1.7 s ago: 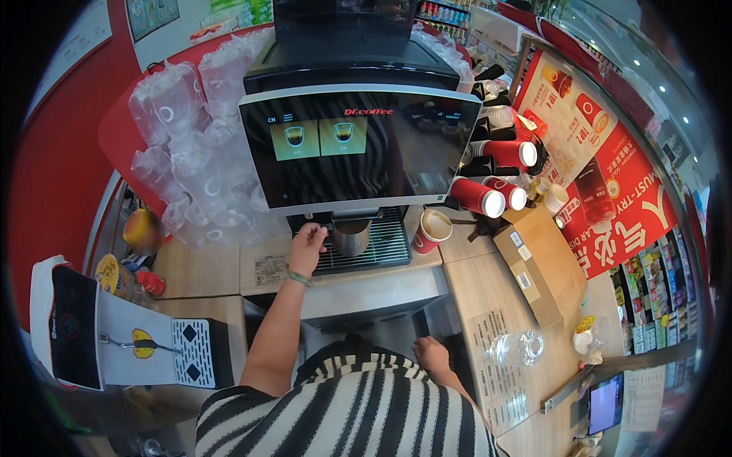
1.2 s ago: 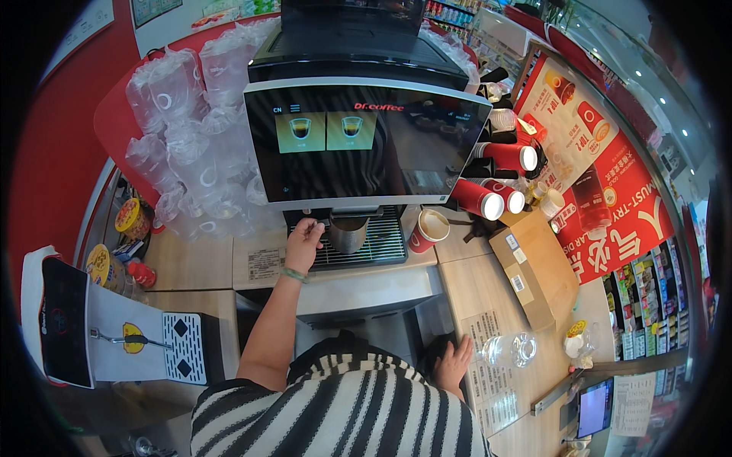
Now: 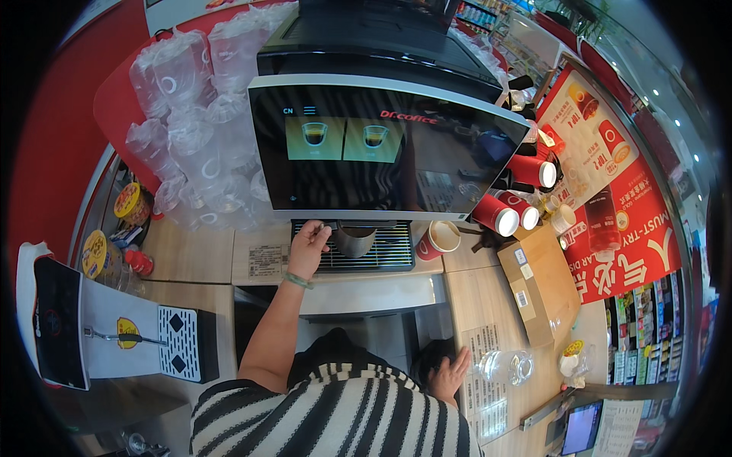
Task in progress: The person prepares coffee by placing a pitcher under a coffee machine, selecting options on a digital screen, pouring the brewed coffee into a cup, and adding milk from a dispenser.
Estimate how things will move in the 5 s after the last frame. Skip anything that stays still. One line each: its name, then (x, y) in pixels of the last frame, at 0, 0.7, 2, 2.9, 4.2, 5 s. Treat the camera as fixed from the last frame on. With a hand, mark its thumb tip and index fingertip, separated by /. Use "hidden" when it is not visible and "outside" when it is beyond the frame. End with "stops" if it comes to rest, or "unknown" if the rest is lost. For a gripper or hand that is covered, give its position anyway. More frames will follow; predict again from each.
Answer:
stainless steel pitcher: (356, 241) (356, 239) (358, 240) (353, 238) (528, 399) (543, 386)
left hand: (328, 228)/(327, 230) (329, 228)/(327, 230) (367, 296)/(360, 266) (341, 325)/(340, 308) (496, 429)/(511, 392) (524, 418)/(525, 387)
right hand: (434, 370)/(445, 362) (433, 370)/(445, 362) (351, 262)/(363, 261) (375, 241)/(374, 241) (543, 405)/(544, 408) (551, 381)/(558, 383)

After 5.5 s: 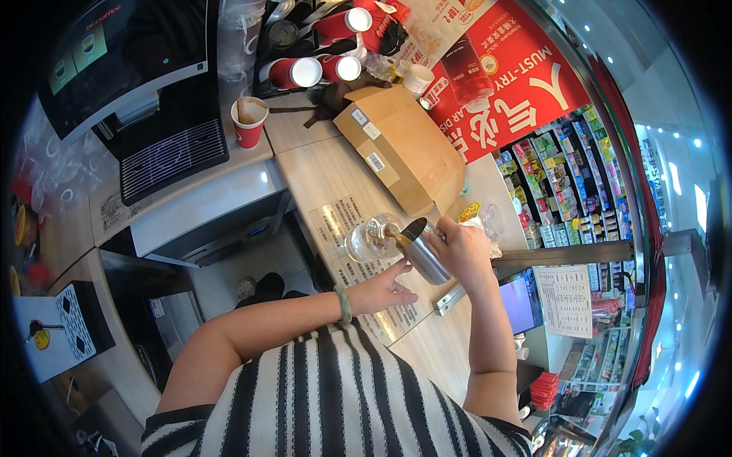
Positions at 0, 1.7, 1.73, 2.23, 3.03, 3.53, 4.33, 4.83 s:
stainless steel pitcher: (426, 250) (424, 243) (424, 244) (422, 255) (183, 383) (122, 421) (115, 414) (114, 387)
left hand: (417, 297)/(408, 258) (418, 287)/(414, 251) (418, 287)/(414, 251) (412, 293)/(395, 248) (160, 435)/(143, 434) unknown
right hand: (428, 236)/(445, 239) (415, 221)/(426, 218) (416, 222)/(426, 219) (439, 268)/(444, 277) (201, 369)/(209, 371) (122, 406)/(128, 406) (119, 402)/(126, 401) (128, 377)/(135, 377)

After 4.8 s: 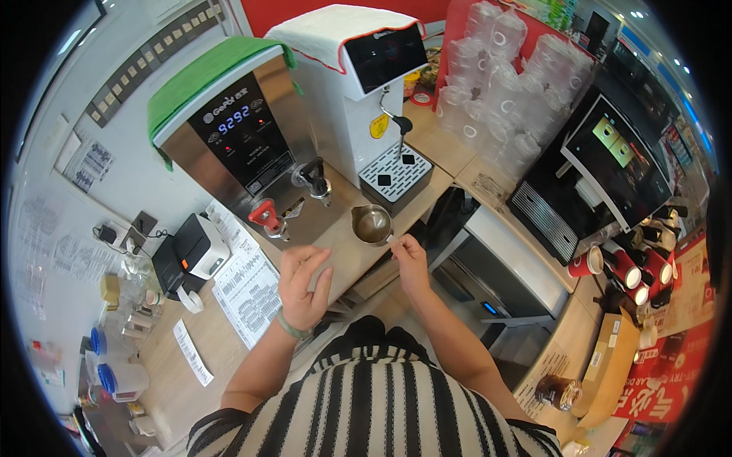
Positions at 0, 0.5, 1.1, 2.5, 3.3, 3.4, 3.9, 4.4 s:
stainless steel pitcher: (372, 225) (454, 285) (539, 406) (574, 421) (584, 410) (587, 409) (590, 414) (596, 418)
left hand: (325, 269)/(326, 251) (404, 323)/(409, 300) (498, 401)/(518, 386) (556, 430)/(560, 421) (557, 430)/(560, 422) (557, 431)/(560, 424) (564, 433)/(557, 434) (562, 438)/(578, 424)
right hand: (392, 242)/(395, 250) (469, 310)/(471, 319) (532, 426)/(534, 434) (589, 412)/(587, 424) (586, 408)/(589, 415) (584, 405)/(589, 412) (575, 410)/(579, 418) (590, 431)/(586, 441)

